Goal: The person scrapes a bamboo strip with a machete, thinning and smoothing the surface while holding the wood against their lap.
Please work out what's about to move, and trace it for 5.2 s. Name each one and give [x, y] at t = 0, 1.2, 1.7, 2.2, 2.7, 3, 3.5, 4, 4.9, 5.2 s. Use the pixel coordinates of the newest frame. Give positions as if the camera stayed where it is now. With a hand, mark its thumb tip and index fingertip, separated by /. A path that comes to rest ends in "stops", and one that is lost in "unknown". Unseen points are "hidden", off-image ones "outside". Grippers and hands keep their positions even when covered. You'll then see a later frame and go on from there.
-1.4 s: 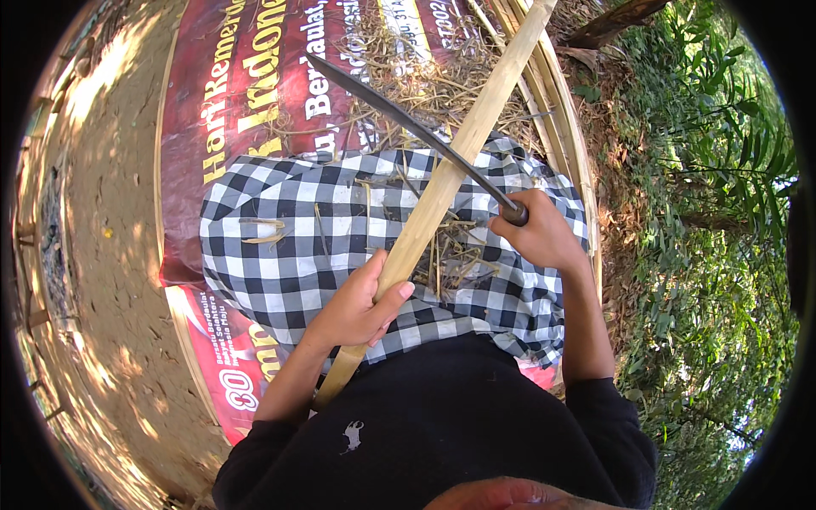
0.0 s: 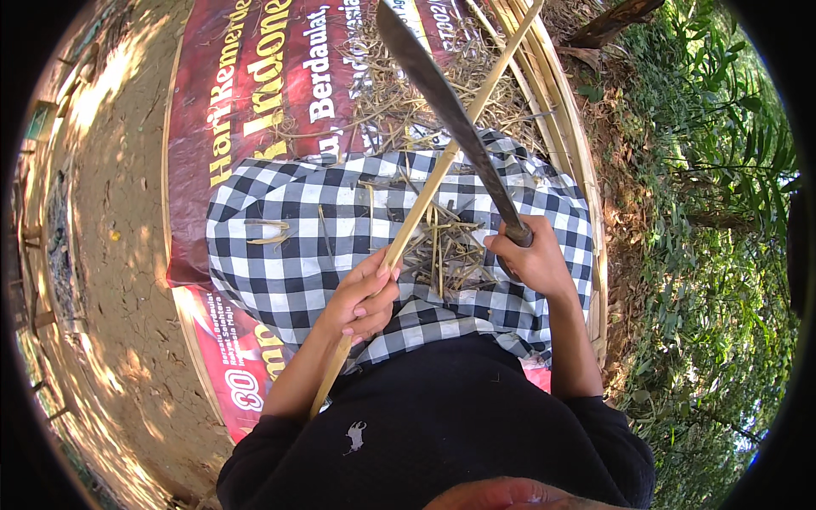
long bamboo strip: [428, 191] [433, 188] [440, 194] [437, 195] [434, 187] [447, 200] [439, 199] [261, 299] [202, 371] [241, 292]
machete: [462, 130] [439, 156] [413, 220] [457, 150] [456, 144] [508, 118] [582, 107] [272, 206] [209, 307] [278, 224]
left hand: [382, 266]/[392, 274] [404, 279]/[413, 258] [404, 287]/[414, 261] [407, 290]/[415, 266] [403, 289]/[409, 265] [403, 307]/[411, 286] [395, 310]/[405, 288] [266, 333]/[298, 327] [217, 400]/[242, 381] [237, 326]/[278, 326]
right hand: [490, 239]/[507, 251] [497, 222]/[509, 217] [496, 235]/[502, 225] [517, 199]/[526, 197] [521, 203]/[533, 200] [545, 184]/[556, 184] [592, 164]/[595, 171] [348, 250]/[384, 253] [279, 308]/[312, 297] [353, 244]/[384, 240]

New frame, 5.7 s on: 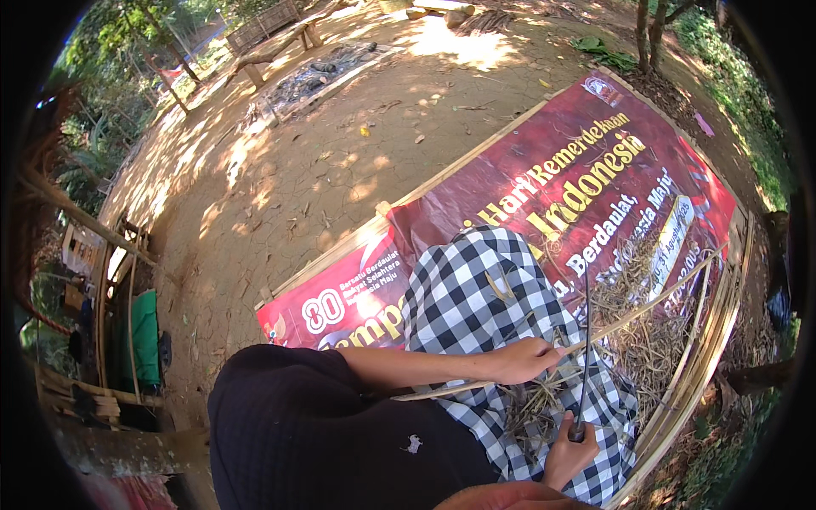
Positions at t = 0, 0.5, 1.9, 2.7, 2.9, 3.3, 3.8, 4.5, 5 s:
long bamboo strip: [574, 347] [595, 356] [599, 374] [603, 399] [598, 395] [596, 386] [588, 390] [595, 385] [592, 398]
machete: [588, 344] [568, 361] [553, 371] [586, 381] [533, 399] [550, 384] [539, 380] [551, 377] [624, 388]
left hand: [562, 353]/[545, 369] [569, 364]/[564, 378] [575, 380]/[565, 395] [554, 397]/[541, 412] [548, 392]/[540, 409] [559, 389]/[549, 398] [553, 400]/[548, 407] [568, 398]/[564, 401] [552, 409]/[544, 410]
right hand: [571, 414]/[570, 434] [561, 433]/[573, 437] [574, 434]/[581, 436] [592, 447]/[599, 450] [561, 447]/[571, 447] [573, 443]/[585, 443] [545, 446]/[557, 443] [564, 448]/[574, 445] [616, 450]/[622, 456]

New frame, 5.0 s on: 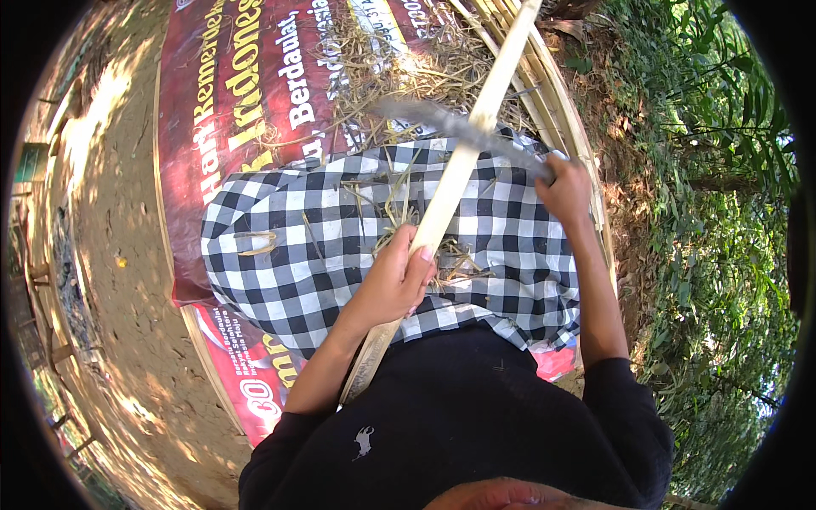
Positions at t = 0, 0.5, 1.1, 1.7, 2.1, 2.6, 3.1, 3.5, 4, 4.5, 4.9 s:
long bamboo strip: [449, 191] [438, 187] [394, 175] [393, 194] [390, 205] [378, 216] [398, 187] [405, 178] [416, 172] [399, 166] [436, 159]
machete: [469, 133] [561, 89] [393, 198] [396, 183] [406, 165] [390, 203] [375, 256] [427, 138] [408, 194] [424, 159] [447, 111]
left hand: [430, 249]/[427, 255] [406, 265]/[412, 265] [377, 216]/[384, 226] [389, 245]/[403, 231] [371, 288]/[390, 267] [367, 302]/[386, 296] [382, 297]/[386, 285] [383, 280]/[386, 271] [386, 261]/[393, 266] [384, 250]/[389, 254] [404, 264]/[408, 269]
right hand: [537, 176]/[549, 174] [578, 158]/[583, 161] [475, 239]/[486, 235] [468, 240]/[481, 243] [473, 223]/[489, 233] [470, 246]/[483, 242] [472, 249]/[469, 231] [498, 187]/[510, 189] [491, 208]/[499, 196] [505, 193]/[510, 185] [520, 165]/[530, 162]

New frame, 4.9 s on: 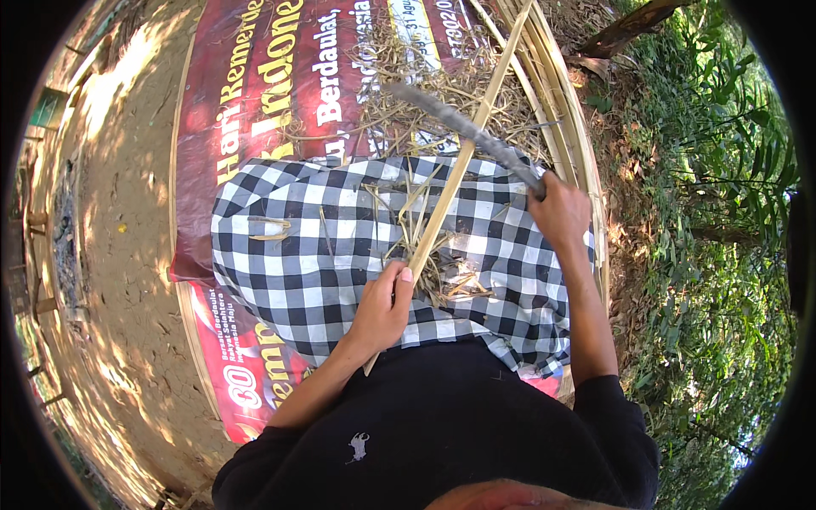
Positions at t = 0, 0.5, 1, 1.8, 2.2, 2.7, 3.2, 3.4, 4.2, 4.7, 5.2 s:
long bamboo strip: [456, 176] [468, 185] [447, 192] [428, 178] [450, 183] [444, 186] [455, 184] [446, 189] [443, 194] [440, 192] [408, 185]
machete: [472, 131] [478, 141] [546, 111] [414, 238] [435, 219] [404, 258] [435, 216] [497, 112] [461, 185] [549, 114] [414, 229]
left hand: [412, 273]/[414, 279] [391, 304]/[395, 310] [394, 286]/[404, 296] [401, 263]/[393, 257] [410, 275]/[403, 268] [394, 263]/[415, 281] [390, 277]/[410, 295] [382, 285]/[401, 307] [394, 308]/[375, 292] [390, 321]/[377, 307] [410, 292]/[383, 271]
right hand: [534, 193]/[544, 192] [533, 202]/[544, 200] [550, 186]/[555, 194] [499, 235]/[504, 225] [516, 224]/[521, 214] [487, 261]/[492, 249] [511, 225]/[517, 214] [542, 188]/[549, 193] [534, 214]/[543, 206] [569, 188]/[576, 189] [498, 250]/[501, 245]

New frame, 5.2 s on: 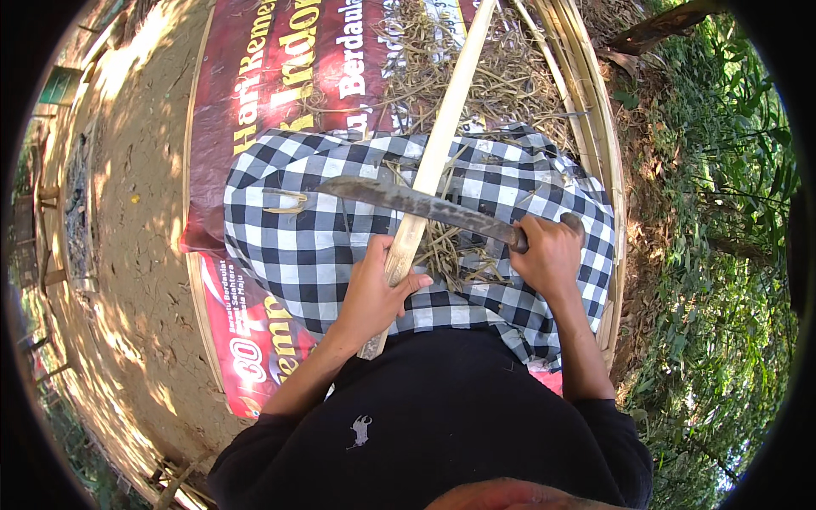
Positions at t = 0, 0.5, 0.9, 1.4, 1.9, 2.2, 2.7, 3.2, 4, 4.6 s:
long bamboo strip: [433, 163] [415, 174] [415, 185] [428, 189] [450, 186] [444, 179] [427, 180] [441, 156] [449, 135] [455, 149]
machete: [436, 209] [411, 221] [431, 168] [457, 161] [461, 174] [436, 204] [448, 174] [432, 190] [421, 197] [447, 145]
left hand: [427, 274]/[401, 250] [382, 244]/[408, 251] [387, 248]/[413, 253] [400, 254]/[422, 235] [415, 259]/[439, 264] [394, 244]/[443, 245] [381, 227]/[416, 227] [388, 265]/[409, 300] [417, 191]/[438, 214] [424, 199]/[438, 226]
right hand: [520, 239]/[524, 234] [503, 247]/[504, 237] [509, 214]/[517, 209] [528, 232]/[541, 239] [531, 245]/[542, 247] [511, 263]/[524, 259] [512, 248]/[525, 252] [505, 253]/[516, 250] [496, 256]/[508, 254] [504, 216]/[516, 212]

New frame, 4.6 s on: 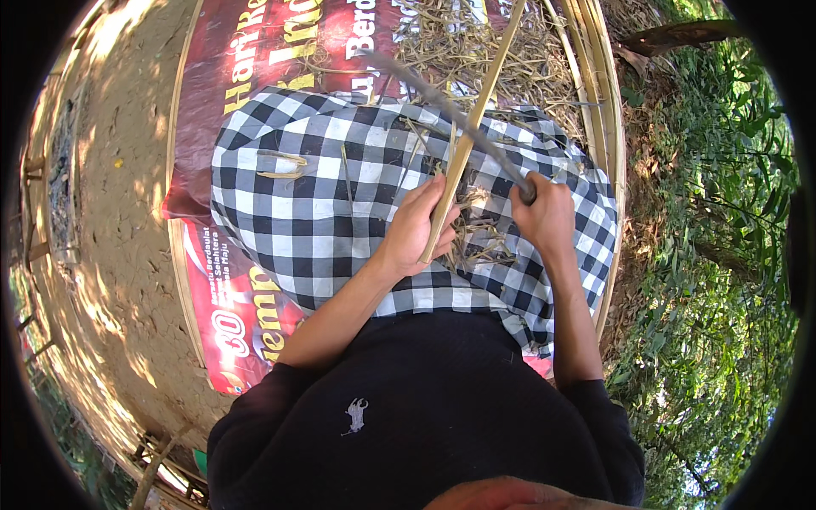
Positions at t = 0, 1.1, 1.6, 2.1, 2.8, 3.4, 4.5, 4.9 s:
long bamboo strip: [473, 125] [477, 134] [478, 127] [468, 130] [494, 145] [491, 148] [495, 155] [482, 158]
machete: [459, 120] [496, 114] [528, 96] [476, 152] [401, 261] [430, 213] [462, 176] [532, 118]
left hand: [434, 174]/[447, 204] [439, 191]/[450, 222] [436, 190]/[446, 220] [407, 187]/[443, 179] [454, 205]/[463, 229] [451, 205]/[463, 227] [456, 222]/[459, 242] [434, 223]/[436, 252]
right hand: [512, 200]/[525, 197] [549, 188]/[562, 193] [569, 184]/[578, 193] [543, 234]/[553, 237] [501, 281]/[508, 272] [522, 263]/[531, 259] [538, 240]/[549, 239] [557, 205]/[566, 209]

